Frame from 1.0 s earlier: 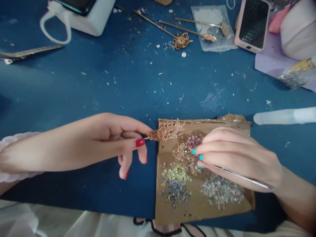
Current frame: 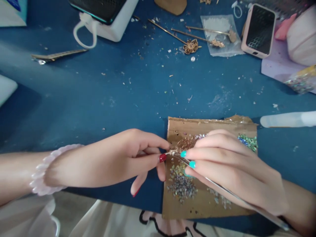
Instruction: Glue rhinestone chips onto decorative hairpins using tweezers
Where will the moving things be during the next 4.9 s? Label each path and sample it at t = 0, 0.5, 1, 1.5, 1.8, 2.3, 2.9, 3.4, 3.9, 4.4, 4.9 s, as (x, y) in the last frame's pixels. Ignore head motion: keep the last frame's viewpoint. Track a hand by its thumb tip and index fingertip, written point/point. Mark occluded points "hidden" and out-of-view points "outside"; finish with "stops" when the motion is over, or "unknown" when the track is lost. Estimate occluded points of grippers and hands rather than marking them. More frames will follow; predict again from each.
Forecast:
gold filigree hairpin: (183, 145) (183, 145) (182, 145) (178, 134) (178, 134) (177, 135) (177, 136) (178, 137) (177, 137) (178, 136) (177, 129)
silver tweezers: (230, 192) (222, 194) (221, 195) (246, 173) (246, 169) (228, 223) (227, 233) (222, 229) (221, 224) (224, 224) (232, 190)
left hand: (162, 161)/(173, 169) (162, 161)/(173, 169) (164, 159)/(176, 167) (158, 147)/(172, 148) (159, 146)/(170, 148) (157, 147)/(173, 145) (154, 147)/(179, 140) (154, 147)/(179, 140) (155, 149)/(178, 140) (156, 147)/(176, 141) (160, 142)/(173, 140)
right hand: (199, 177)/(193, 171) (199, 176)/(188, 171) (202, 181)/(191, 174) (218, 163)/(213, 162) (215, 157)/(212, 158) (198, 199)/(188, 196) (195, 204)/(184, 199) (195, 199)/(181, 195) (197, 200)/(180, 196) (197, 199)/(184, 195) (212, 177)/(198, 172)

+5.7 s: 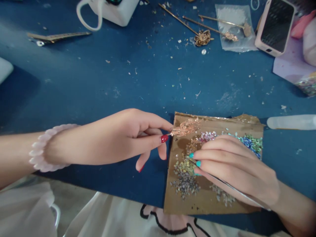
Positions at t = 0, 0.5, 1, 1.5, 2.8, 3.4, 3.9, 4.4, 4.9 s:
silver tweezers: (227, 184) (227, 182) (226, 182) (224, 183) (223, 190) (228, 184) (227, 186) (227, 185) (225, 179)
right hand: (203, 171)/(197, 168) (202, 169)/(198, 167) (203, 170)/(197, 169) (198, 170)/(195, 167) (205, 175)/(192, 172) (203, 169)/(197, 166) (200, 174)/(196, 170) (201, 171)/(194, 170) (198, 171)/(194, 166)

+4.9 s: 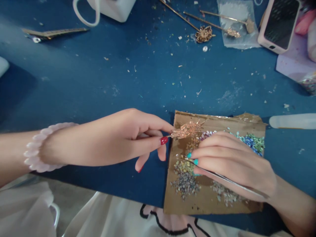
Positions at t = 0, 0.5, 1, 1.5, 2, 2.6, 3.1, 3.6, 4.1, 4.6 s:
silver tweezers: (226, 179) (230, 179) (228, 184) (225, 192) (226, 189) (226, 190) (223, 190) (223, 190) (223, 190) (225, 187)
left hand: (162, 140)/(183, 137) (163, 140)/(181, 137) (164, 141)/(181, 139) (165, 139)/(178, 141) (167, 139)/(181, 139) (164, 141)/(176, 141) (165, 140)/(175, 143) (165, 140)/(176, 143) (168, 141)/(186, 138) (162, 142)/(183, 138)
right hand: (199, 171)/(195, 166) (203, 167)/(197, 165) (202, 170)/(195, 170) (199, 178)/(195, 172) (204, 173)/(195, 170) (196, 178)/(195, 171) (198, 174)/(193, 171) (197, 174)/(192, 170) (203, 176)/(192, 171) (208, 173)/(194, 170)

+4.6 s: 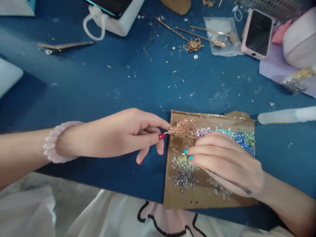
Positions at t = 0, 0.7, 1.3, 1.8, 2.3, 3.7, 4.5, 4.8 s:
gold filigree hairpin: (182, 127) (186, 129) (186, 131) (185, 130) (184, 129) (185, 134) stops
silver tweezers: (217, 174) (211, 168) (205, 160) (209, 153) (209, 156) (212, 151) (207, 159) (208, 160)
left hand: (160, 137)/(179, 134) (168, 140)/(179, 132) (166, 141)/(180, 134) (166, 141)/(178, 131) (167, 141)/(181, 131) (168, 148)/(186, 130) (168, 142)/(179, 133) (168, 143)/(181, 133)
right hand: (203, 164)/(190, 163) (201, 164)/(199, 166) (194, 159)/(193, 158) (195, 156)/(193, 153) (194, 159)/(191, 155) (194, 152)/(191, 150) (190, 159)/(191, 156) (191, 160)/(191, 155)

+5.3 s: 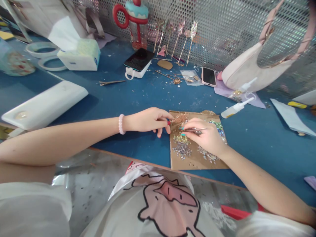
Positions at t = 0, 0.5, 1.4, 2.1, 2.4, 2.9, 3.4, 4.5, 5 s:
gold filigree hairpin: (177, 118) (177, 119) (178, 116) (178, 117) (178, 117) (178, 118) (178, 118) (178, 128) (177, 128)
left hand: (169, 125)/(177, 122) (168, 125)/(176, 123) (168, 122)/(175, 119) (168, 123)/(174, 121) (169, 123)/(175, 121) (168, 123)/(175, 121) (168, 123)/(175, 120) (171, 133)/(179, 135) (172, 133)/(179, 135)

